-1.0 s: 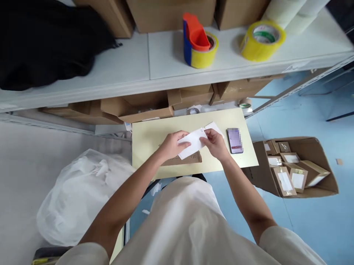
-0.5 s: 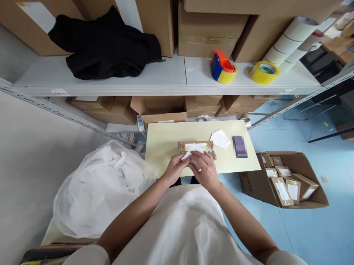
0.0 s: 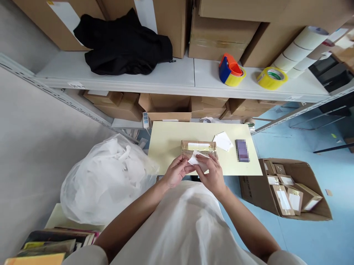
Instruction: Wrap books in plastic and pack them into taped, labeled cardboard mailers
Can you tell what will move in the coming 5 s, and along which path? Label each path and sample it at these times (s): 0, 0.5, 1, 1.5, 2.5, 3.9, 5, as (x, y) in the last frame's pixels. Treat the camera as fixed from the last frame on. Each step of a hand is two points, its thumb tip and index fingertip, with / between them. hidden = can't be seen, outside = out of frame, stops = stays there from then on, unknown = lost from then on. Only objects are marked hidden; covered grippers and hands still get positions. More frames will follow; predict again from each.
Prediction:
white adhesive label: (197, 159) (203, 155) (210, 149) (211, 148) (204, 147) (222, 147) (211, 150)
left hand: (189, 160)/(187, 162) (200, 157)/(200, 161) (209, 152)/(208, 153) (209, 153)/(208, 156) (209, 155)/(210, 159) (171, 104)/(173, 101) (202, 150)/(200, 153)
right hand: (196, 166)/(195, 160) (205, 162)/(205, 158) (216, 157)/(209, 155) (215, 158)/(209, 157) (212, 157)/(208, 155) (231, 148)/(229, 152) (225, 149)/(224, 152)

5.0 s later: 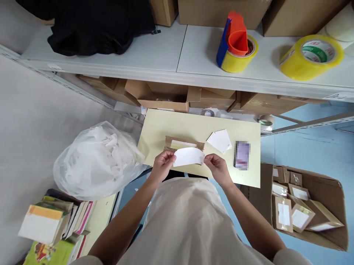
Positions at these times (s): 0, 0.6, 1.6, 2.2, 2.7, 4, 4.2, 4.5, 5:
white adhesive label: (189, 156) (181, 159) (183, 149) (182, 147) (183, 149) (194, 158) (229, 175) (314, 220) outside
taped cardboard mailer: (184, 145) (184, 145) (184, 145) (184, 145) (184, 145) (194, 152) (210, 162) (256, 188) (314, 183)
left hand: (176, 156)/(175, 158) (169, 158)/(168, 161) (173, 148)/(170, 147) (180, 160)/(186, 147) (176, 150)/(174, 136) (178, 151)/(178, 141) (213, 164)/(213, 151) (299, 199)/(300, 181) (335, 210)/(338, 195)
right hand: (205, 158)/(205, 161) (195, 160)/(197, 164) (196, 152)/(196, 152) (175, 158)/(181, 144) (190, 154)/(199, 144) (214, 165)/(214, 162) (250, 193)/(246, 188) (330, 251)/(319, 240) (335, 246)/(350, 248)

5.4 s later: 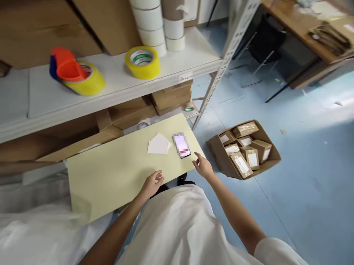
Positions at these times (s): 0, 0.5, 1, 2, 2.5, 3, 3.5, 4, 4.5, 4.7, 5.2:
yellow and white book: outside outside outside outside outside outside outside outside (66, 243) (86, 220) (94, 202)
left hand: (164, 178)/(163, 173) (155, 194)/(155, 190) (117, 216)/(117, 206) outside outside unknown
right hand: (195, 162)/(195, 154) (179, 158)/(180, 150) (145, 178)/(143, 169) outside outside outside outside outside (35, 236)/(56, 225) (69, 203)/(84, 201) (83, 181)/(96, 183)

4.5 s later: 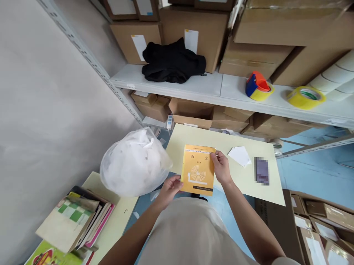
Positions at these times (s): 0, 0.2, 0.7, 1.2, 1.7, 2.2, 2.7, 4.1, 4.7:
yellow and white book: (198, 169) (210, 165) (213, 157) (215, 155) (218, 150) (225, 153) (227, 155) (218, 155) (198, 144)
left hand: (184, 182)/(185, 179) (197, 178)/(198, 178) (197, 166)/(197, 165) (200, 159)/(201, 160) (205, 151)/(215, 158) (210, 162)/(209, 165) (209, 163)/(207, 162) (206, 156)/(206, 151) (190, 151)/(188, 144)
right hand: (212, 153)/(210, 155) (227, 149)/(224, 154) (232, 143)/(229, 149) (231, 145)/(231, 145) (231, 138)/(231, 134) (241, 140)/(238, 142) (246, 144)/(243, 141) (231, 160)/(227, 155) (207, 149)/(207, 148)

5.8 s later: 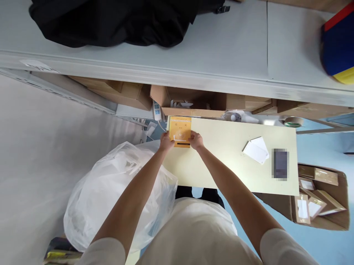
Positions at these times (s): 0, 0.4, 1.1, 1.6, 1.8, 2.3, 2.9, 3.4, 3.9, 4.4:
orange and blue tape dispenser with yellow tape: (340, 46) (340, 46) (340, 46) (336, 49) (337, 51) outside (242, 164) (240, 163) (248, 165) (245, 165)
left hand: (172, 142)/(172, 134) (172, 143)/(172, 135) (311, 119)/(304, 105) outside/(337, 49) outside/(345, 47) outside (247, 177)/(239, 164) (244, 176)/(234, 162) (227, 188)/(223, 179) (159, 209)/(157, 195)
right hand: (190, 140)/(187, 134) (198, 148)/(198, 141) outside outside outside outside (249, 174)/(252, 164) (247, 174)/(250, 163) (253, 177)/(257, 164) (178, 190)/(171, 185)

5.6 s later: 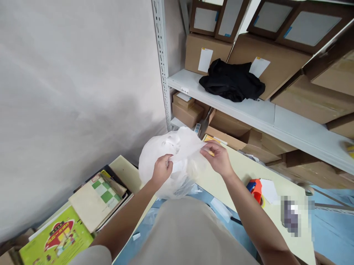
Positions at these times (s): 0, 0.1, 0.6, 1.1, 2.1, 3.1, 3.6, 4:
yellow and white book: (209, 140) (209, 140) (209, 140) (209, 140) (209, 140) (209, 140) (211, 146) (221, 158)
translucent white plastic sheet: (185, 151) (189, 154) (206, 159) (218, 173) (217, 177) (218, 174) (211, 173) (211, 173)
left hand: (170, 162)/(174, 157) (168, 160)/(172, 155) (169, 140)/(169, 140) (192, 143)/(189, 143) (213, 184)/(215, 172) (212, 171)/(209, 162) unknown
right hand: (201, 151)/(201, 149) (210, 148)/(209, 146) (247, 163)/(247, 154) (263, 193)/(256, 189) (222, 188)/(223, 179) (227, 177)/(227, 175) (213, 153)/(212, 151) (227, 168)/(227, 166)

